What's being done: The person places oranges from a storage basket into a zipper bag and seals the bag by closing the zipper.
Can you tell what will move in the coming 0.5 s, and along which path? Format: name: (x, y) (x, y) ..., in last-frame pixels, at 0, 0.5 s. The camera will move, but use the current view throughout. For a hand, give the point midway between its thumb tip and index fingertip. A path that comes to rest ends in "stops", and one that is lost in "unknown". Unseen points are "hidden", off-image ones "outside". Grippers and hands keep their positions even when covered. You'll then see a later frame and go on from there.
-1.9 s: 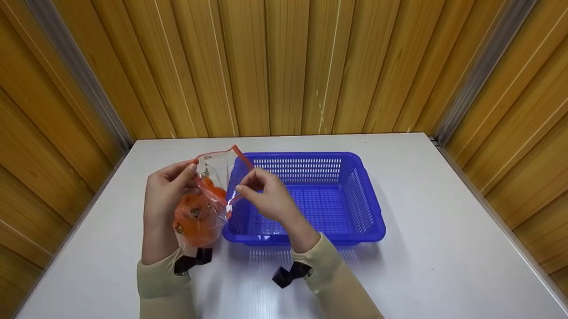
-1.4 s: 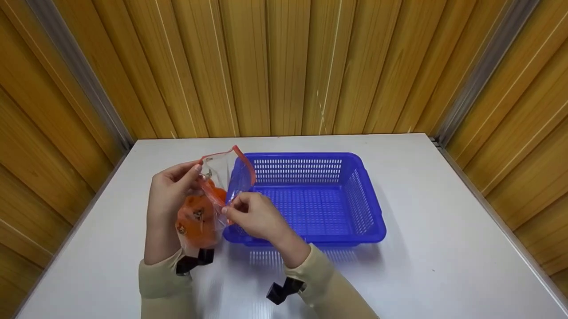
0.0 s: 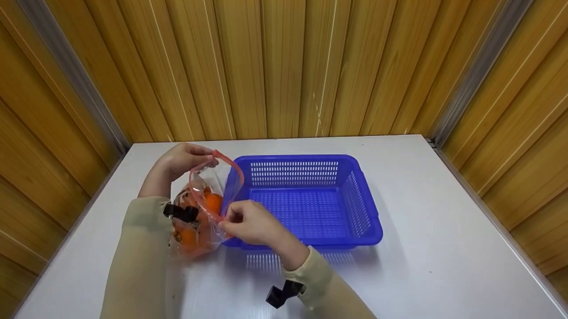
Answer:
clear printed zipper bag with red seal: (201, 205) (181, 202)
left hand: (218, 160) (172, 141)

